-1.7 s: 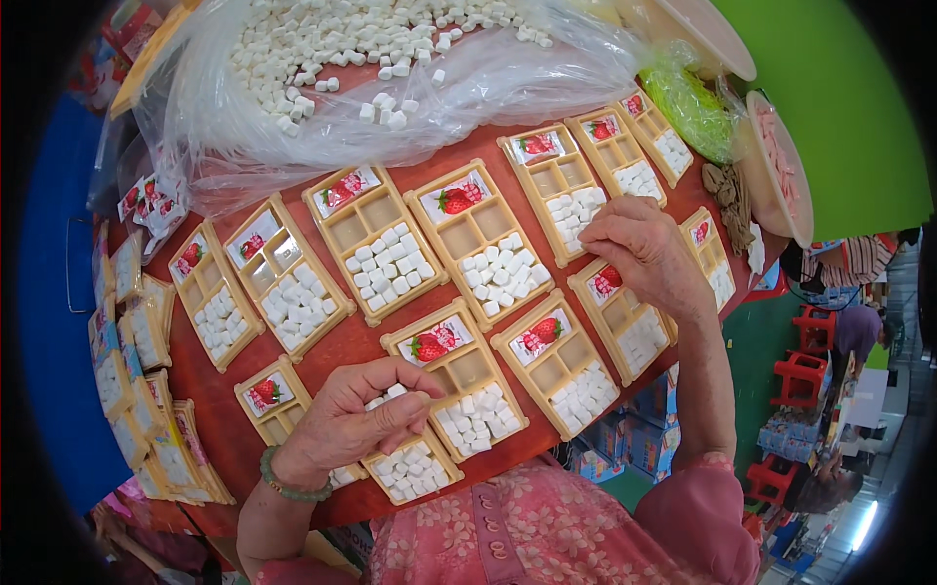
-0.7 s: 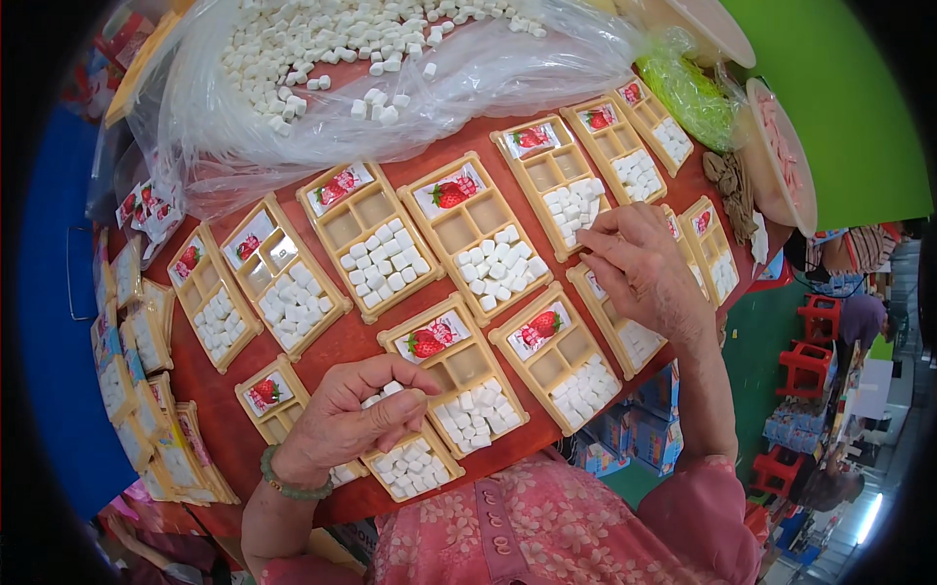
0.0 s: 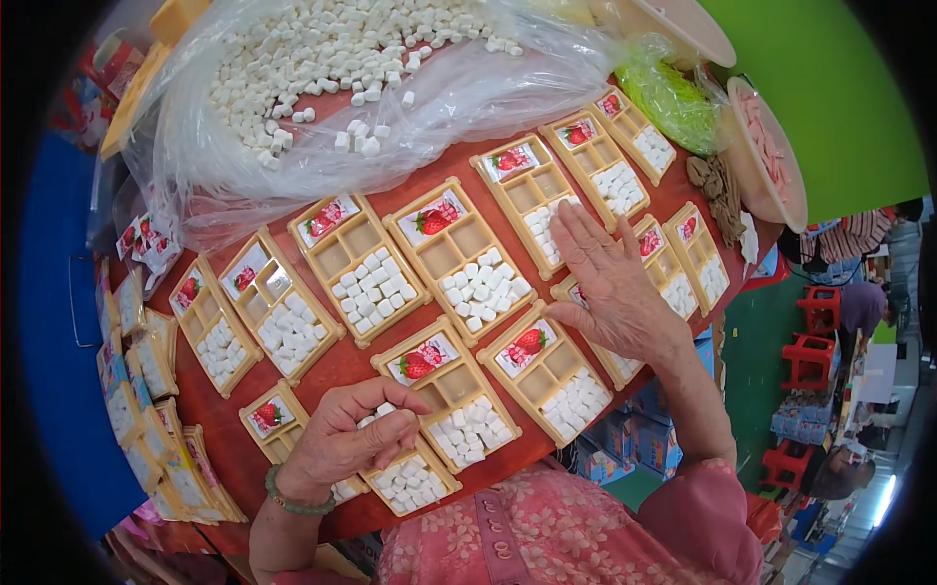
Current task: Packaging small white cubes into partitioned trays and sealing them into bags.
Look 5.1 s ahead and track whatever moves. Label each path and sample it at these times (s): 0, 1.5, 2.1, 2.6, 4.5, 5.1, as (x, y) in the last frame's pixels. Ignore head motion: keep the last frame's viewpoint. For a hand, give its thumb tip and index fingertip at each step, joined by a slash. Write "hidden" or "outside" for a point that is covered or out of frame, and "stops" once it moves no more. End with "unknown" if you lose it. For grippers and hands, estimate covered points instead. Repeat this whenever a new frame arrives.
right hand: (548, 307)/(557, 220) (582, 213)/(578, 200) (590, 215)/(594, 204) (590, 216)/(584, 201) (575, 272)/(580, 208) (555, 304)/(576, 215)

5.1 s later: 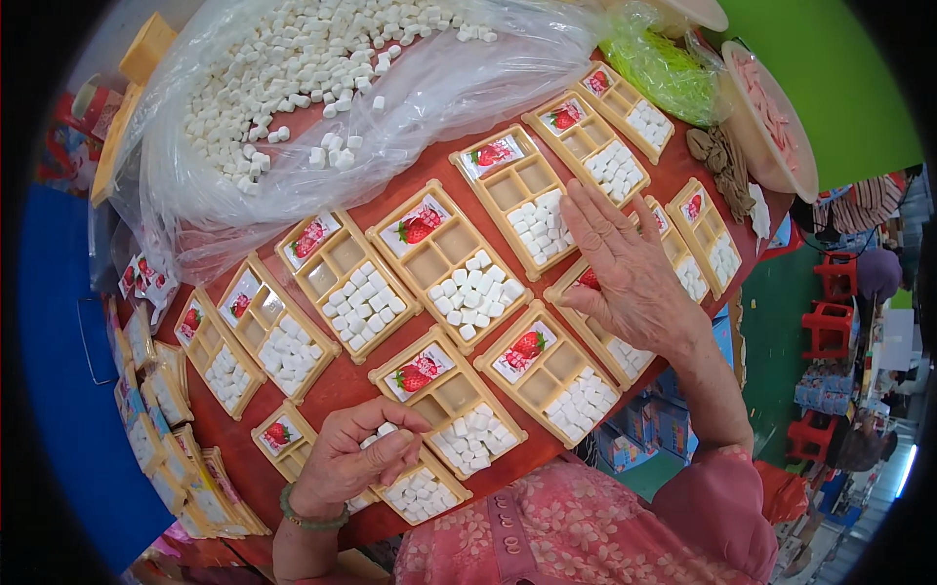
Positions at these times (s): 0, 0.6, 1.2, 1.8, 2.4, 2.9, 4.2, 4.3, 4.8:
handful of small white cubes: (378, 434) (375, 433) (343, 439) (323, 460) (318, 435) (317, 432) (302, 386) (300, 328) hidden
left hand: (399, 432)/(424, 426) (398, 432)/(418, 426) (354, 438)/(374, 426) (306, 426)/(326, 413) (304, 388)/(321, 382) (299, 392)/(316, 388) (305, 314)/(337, 309) (301, 253)/(335, 251) (318, 12)/(319, 14)
right hand: (554, 302)/(570, 204) (530, 317)/(540, 207) (512, 305)/(522, 205) (530, 289)/(549, 188) (564, 242)/(593, 161) (577, 225)/(603, 147) (633, 238)/(633, 193) (633, 243)/(631, 205) (646, 262)/(646, 220)

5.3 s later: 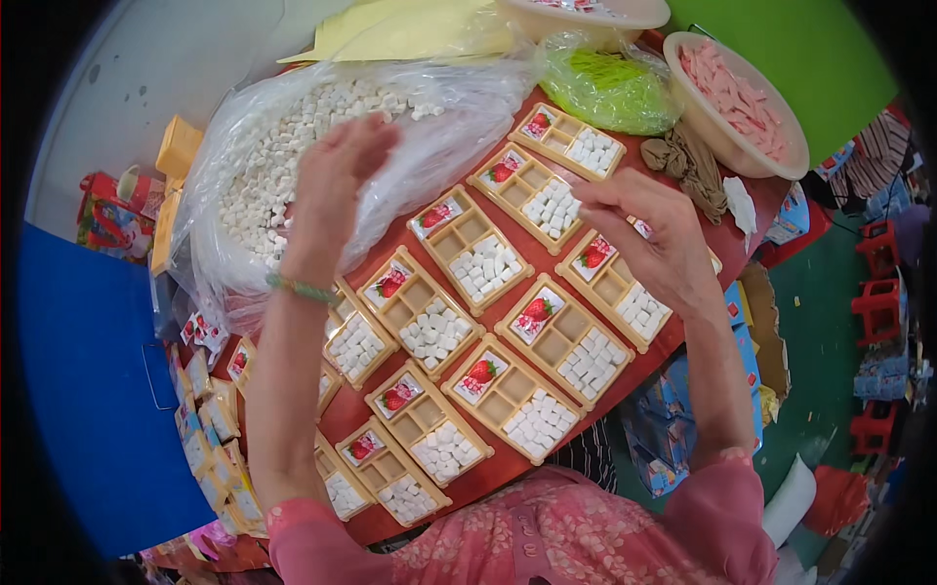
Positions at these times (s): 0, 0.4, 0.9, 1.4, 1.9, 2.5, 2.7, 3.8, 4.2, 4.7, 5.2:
left hand: (359, 119)/(379, 122) (516, 119)/(569, 148) (528, 255)/(558, 226) (527, 264)/(549, 236) (524, 262)/(543, 241) (527, 263)/(545, 242) (527, 263)/(545, 242) (527, 266)/(545, 245) (527, 267)/(545, 245) (521, 252)/(535, 232) (524, 255)/(544, 229)
right hand: (588, 219)/(579, 193) (541, 176)/(527, 148) (579, 218)/(574, 210) (575, 224)/(571, 215) (571, 228)/(571, 220) (570, 222)/(574, 215) (573, 222)/(579, 218) (575, 221)/(581, 221) (575, 218)/(577, 218) (586, 220)/(587, 222) (570, 224)/(576, 217)

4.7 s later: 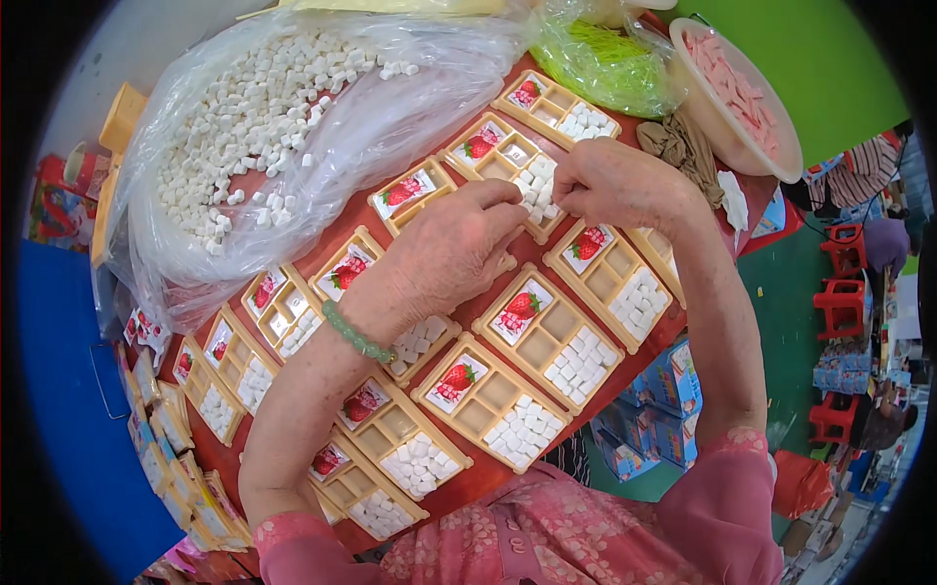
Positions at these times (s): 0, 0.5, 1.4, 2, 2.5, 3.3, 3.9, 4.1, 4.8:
left hand: (504, 239)/(522, 217) (508, 242)/(533, 214) (510, 246)/(526, 225) (520, 242)/(526, 227) (446, 257)/(459, 226) (376, 497)/(372, 477) (395, 470)/(389, 459) stops
right hand: (577, 206)/(576, 208) (561, 209)/(566, 201) (565, 211)/(562, 206) (568, 213)/(566, 206) (575, 222)/(563, 214) (573, 219)/(570, 213) (338, 145)/(347, 139) (331, 145)/(342, 139) (327, 146)/(335, 141)

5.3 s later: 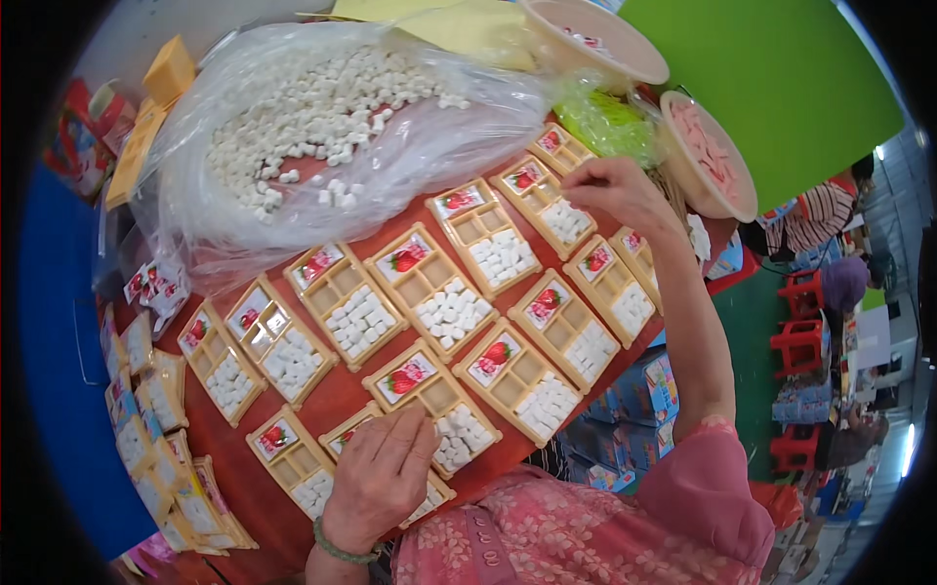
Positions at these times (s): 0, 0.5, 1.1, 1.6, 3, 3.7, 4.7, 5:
left hand: (428, 444)/(427, 425) (425, 440)/(428, 421) (422, 442)/(424, 422) (422, 443)/(423, 422) (422, 443)/(426, 424) (421, 447)/(427, 425) (436, 446)/(439, 427) (449, 455)/(450, 429)
right hand: (563, 194)/(563, 194) (584, 223)/(585, 223) (578, 231)/(583, 228) (578, 236)/(582, 232) (589, 236)/(586, 229) (562, 275)/(572, 218) (554, 271)/(566, 206) (465, 193)/(465, 175)

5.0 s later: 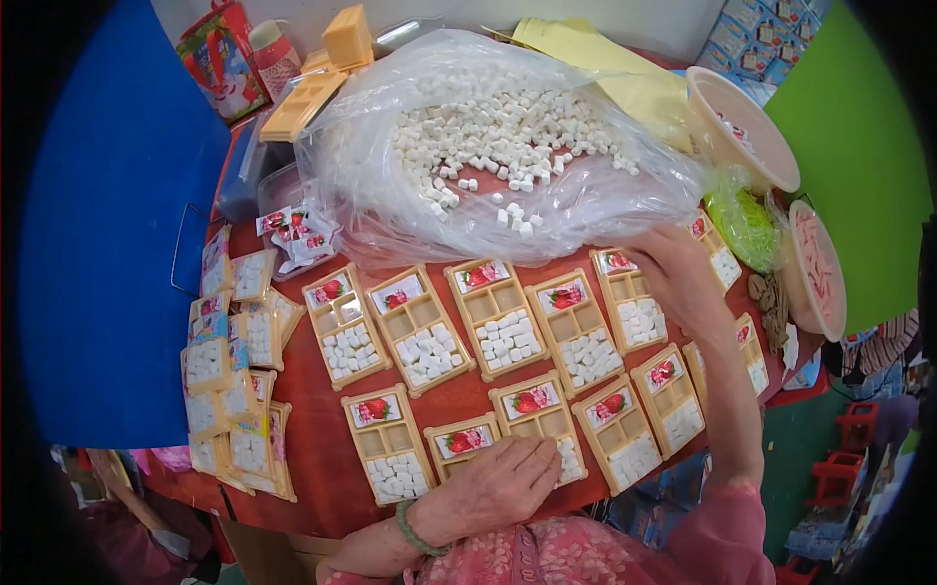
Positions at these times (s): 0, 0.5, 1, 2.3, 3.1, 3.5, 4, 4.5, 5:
right hand: (630, 256)/(632, 240) (512, 164)/(516, 162) (524, 179)/(527, 175) (518, 165)/(532, 174) (689, 324)/(688, 320) (688, 323)/(689, 319) (690, 326)/(691, 320) (695, 329)/(696, 322) (702, 325)/(702, 311)

